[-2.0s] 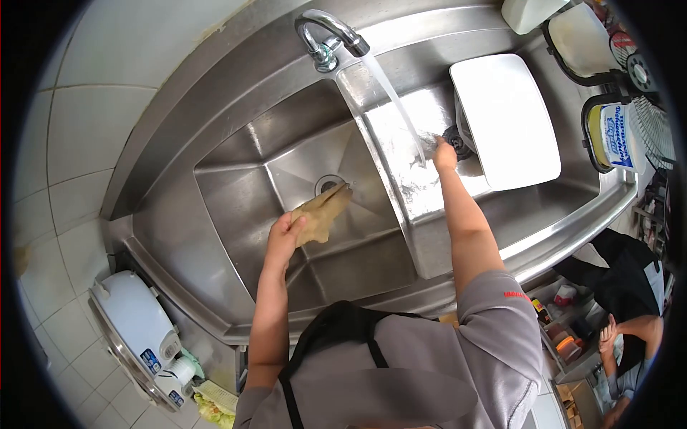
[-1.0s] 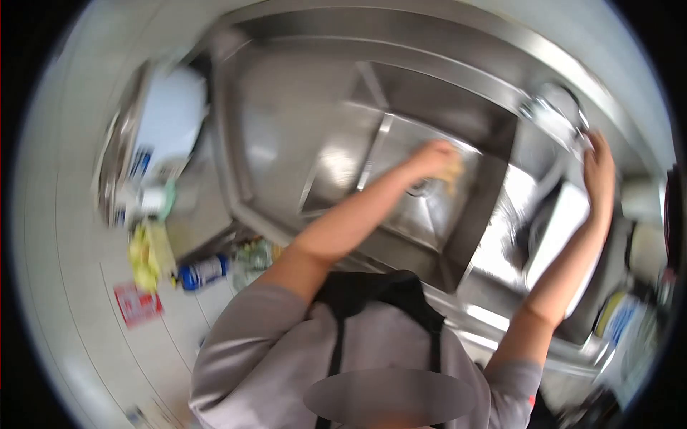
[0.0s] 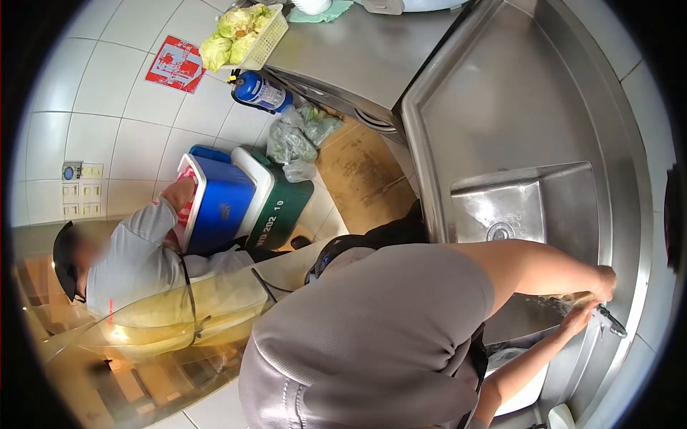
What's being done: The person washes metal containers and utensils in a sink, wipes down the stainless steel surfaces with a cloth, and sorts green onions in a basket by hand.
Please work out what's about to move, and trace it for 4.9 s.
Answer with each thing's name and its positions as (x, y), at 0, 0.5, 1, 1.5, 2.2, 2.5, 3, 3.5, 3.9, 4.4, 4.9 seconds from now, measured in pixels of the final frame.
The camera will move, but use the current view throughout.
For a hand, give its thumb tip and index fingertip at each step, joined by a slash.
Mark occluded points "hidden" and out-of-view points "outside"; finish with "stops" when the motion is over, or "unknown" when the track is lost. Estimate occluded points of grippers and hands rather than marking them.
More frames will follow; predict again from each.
tan cleaning cloth: (574, 298) (563, 302) (568, 302) (560, 306) (576, 293) (595, 275) (583, 291) (565, 271) (549, 254) (525, 233) (513, 229)
left hand: (605, 300)/(602, 293) (587, 272)/(582, 292) (592, 294)/(583, 299) (576, 309)/(575, 300) (583, 301)/(588, 299) (602, 251)/(603, 249) (592, 266)/(594, 272) (571, 344)/(566, 328) (494, 306)/(500, 303) (537, 222)/(550, 215) (528, 219)/(536, 215)
right hand: (593, 301)/(593, 291) (586, 294)/(583, 288) (607, 308)/(605, 298) (589, 334)/(589, 331) (581, 316)/(590, 304) (586, 289)/(590, 290) (599, 303)/(608, 306) (593, 281)/(585, 285) (517, 243)/(511, 245) (616, 346)/(612, 344) (609, 332)/(607, 323)

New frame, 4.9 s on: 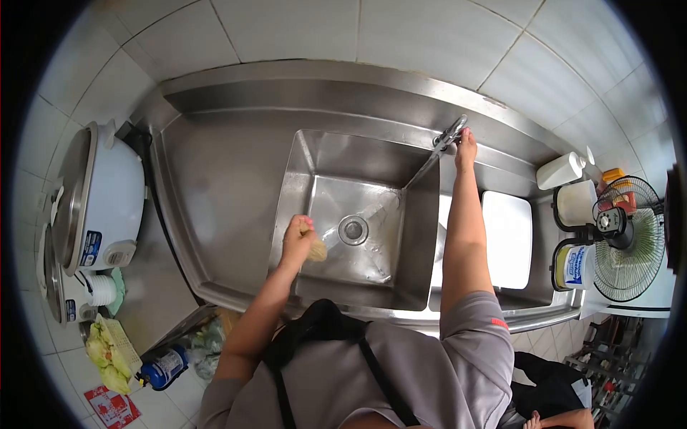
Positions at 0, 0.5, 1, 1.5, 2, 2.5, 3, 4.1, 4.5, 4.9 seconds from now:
tan cleaning cloth: (316, 249) (427, 168) (449, 179) (390, 190) (278, 210) (235, 245) (210, 258) (250, 169) (214, 142) (397, 134)
chrome swivel faucet: (452, 133) (461, 127) (476, 129) (462, 130) stops
left hand: (312, 231)/(311, 221) (452, 133)/(458, 124) (480, 150)/(485, 143) (375, 173)/(386, 133) (261, 243)/(266, 229) (215, 245)/(219, 230) (187, 279)/(180, 278) (167, 252)/(171, 251) (170, 240)/(173, 240) (177, 262)/(183, 261)
right hand: (467, 128)/(457, 130) (463, 122)/(456, 128) (463, 131)/(458, 129) (411, 188)/(412, 185) (302, 178)/(304, 177) (255, 209)/(253, 216) (218, 267)/(206, 253) (253, 179)/(247, 162) (213, 149)/(210, 138) (402, 135)/(398, 135)

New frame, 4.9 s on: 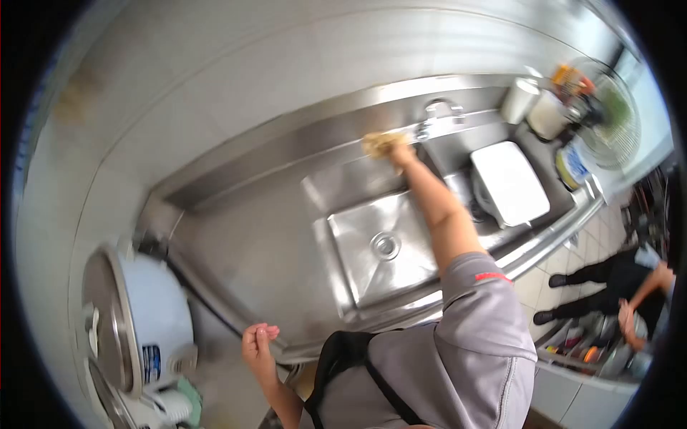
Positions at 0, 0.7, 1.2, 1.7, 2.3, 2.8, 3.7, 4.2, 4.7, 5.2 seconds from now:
tan cleaning cloth: (384, 144) (422, 242) (497, 203) hidden hidden (574, 129) (596, 174) (604, 198) hidden hidden
white basket of green onions: (614, 113) (614, 113) (614, 113) (614, 113) (610, 114) (613, 127) (625, 181) (644, 204) (627, 191) (309, 251)
white paper towel: hidden hidden hidden (603, 138) (603, 138) (605, 149) (611, 204) (616, 214) (476, 326) (391, 413)
left hand: (259, 329)/(264, 326) (419, 226)/(427, 223) (503, 183)/(489, 183) (581, 119)/(577, 115) (567, 113)/(560, 110) (574, 114)/(569, 111) (601, 193)/(598, 189) (607, 201)/(605, 199) (469, 350)/(463, 348) outside
right hand: (389, 142)/(385, 144) (564, 196)/(553, 184) (641, 196)/(638, 191) (614, 146)/(612, 146) (606, 137)/(606, 140) (614, 150)/(612, 153) (623, 214)/(619, 216) (641, 243)/(638, 244) (648, 236)/(642, 228) (377, 240)/(377, 242)

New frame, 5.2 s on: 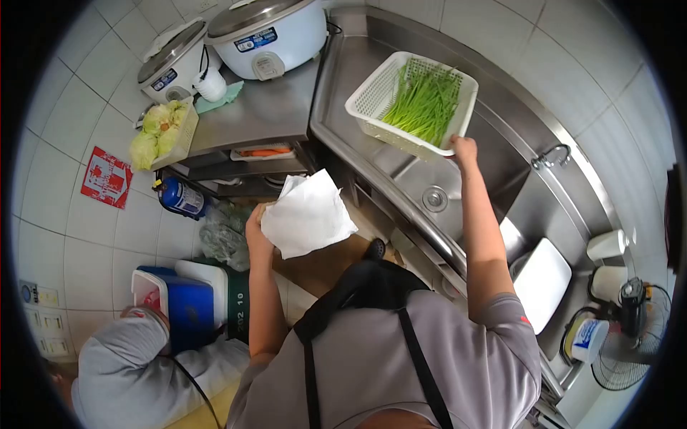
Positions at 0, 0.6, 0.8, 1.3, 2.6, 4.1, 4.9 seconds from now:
tan cleaning cloth: hidden (318, 118) (315, 120) (215, 122) (253, 86) (413, 66) (262, 72)
white basket of green onions: (413, 103) (381, 82) stops
white paper towel: (308, 214) (340, 137) (374, 105) (305, 109) (309, 74) (304, 79) (304, 79)
left hand: (275, 213)/(277, 207) (329, 118)/(333, 108) (319, 104)/(320, 91) (202, 102)/(204, 102) (248, 82)/(244, 73) (380, 40)/(411, 60) (235, 56)/(230, 53)
right hand: (452, 136)/(449, 143) (351, 113)/(345, 86) (387, 83)/(386, 73) (282, 122)/(281, 110) (284, 75)/(282, 68) (435, 40)/(430, 37) (281, 41)/(276, 40)

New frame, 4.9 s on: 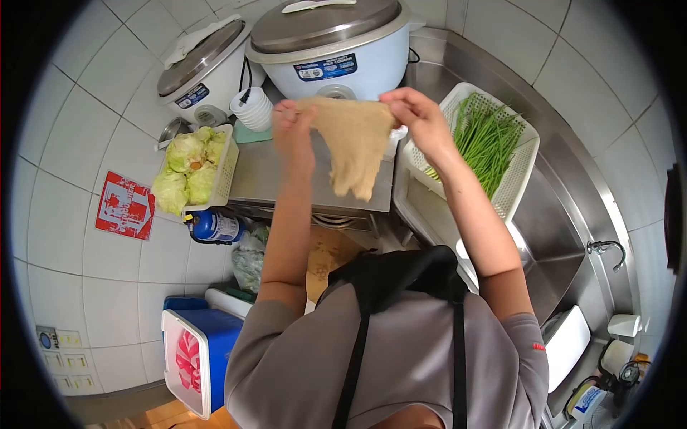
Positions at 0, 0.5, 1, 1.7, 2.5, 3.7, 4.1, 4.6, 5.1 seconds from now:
tan cleaning cloth: (352, 142) (323, 174) (305, 144) stops
white paper towel: (397, 135) (397, 135) (370, 129) (348, 132) (402, 182) (284, 210) (297, 199) (313, 185) (329, 171)
white plastic rice paddle: (318, 4) (318, 4) (318, 4) (318, 4) (318, 4) outside (158, 100) (163, 129) hidden
left hand: (310, 109)/(300, 101) (292, 176)/(286, 168) (317, 139)/(314, 126) (324, 90)/(315, 77) (398, 138)/(419, 135) (282, 189)/(288, 194) (253, 210)/(261, 204) (216, 185)/(230, 191) (304, 136)/(316, 127)
right hand: (392, 106)/(383, 99) (351, 164)/(345, 157) (361, 141)/(370, 125) (348, 124)/(344, 128) (420, 79)/(381, 97) outside (162, 98)/(161, 94) (170, 135)/(174, 131) (256, 107)/(243, 123)

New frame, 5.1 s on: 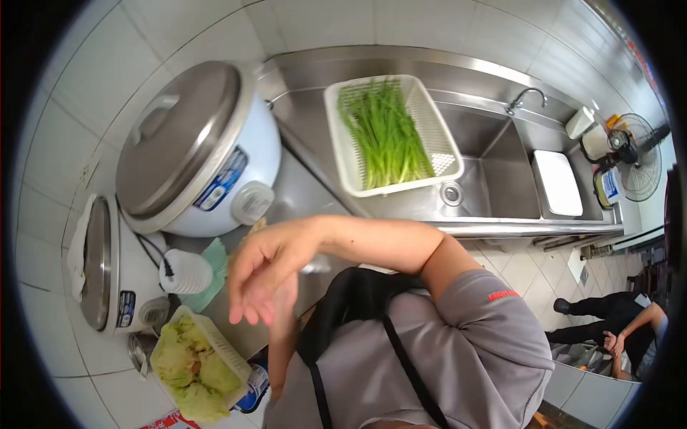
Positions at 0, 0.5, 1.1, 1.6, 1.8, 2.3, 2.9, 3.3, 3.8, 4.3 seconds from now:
white paper towel: (313, 265) (383, 171) (337, 195) (305, 213) (294, 205) (290, 217) stops
white basket of lettuce: (200, 365) (200, 365) (200, 365) (200, 365) (200, 365) (200, 365) (238, 415) outside outside outside
left hand: (265, 259)/(263, 242) (391, 161)/(387, 150) (392, 131)/(395, 118) (273, 208)/(296, 214) (286, 207)/(282, 209) (239, 384)/(239, 398) outside outside outside outside
right hand: (254, 294)/(241, 315) (448, 155)/(422, 144) (406, 132)/(386, 106) (413, 124)/(405, 124) (402, 136)/(393, 132) (380, 148)/(369, 141) (352, 186)/(338, 185) (341, 186)/(329, 185) (248, 339)/(239, 334) (237, 380)/(232, 378)

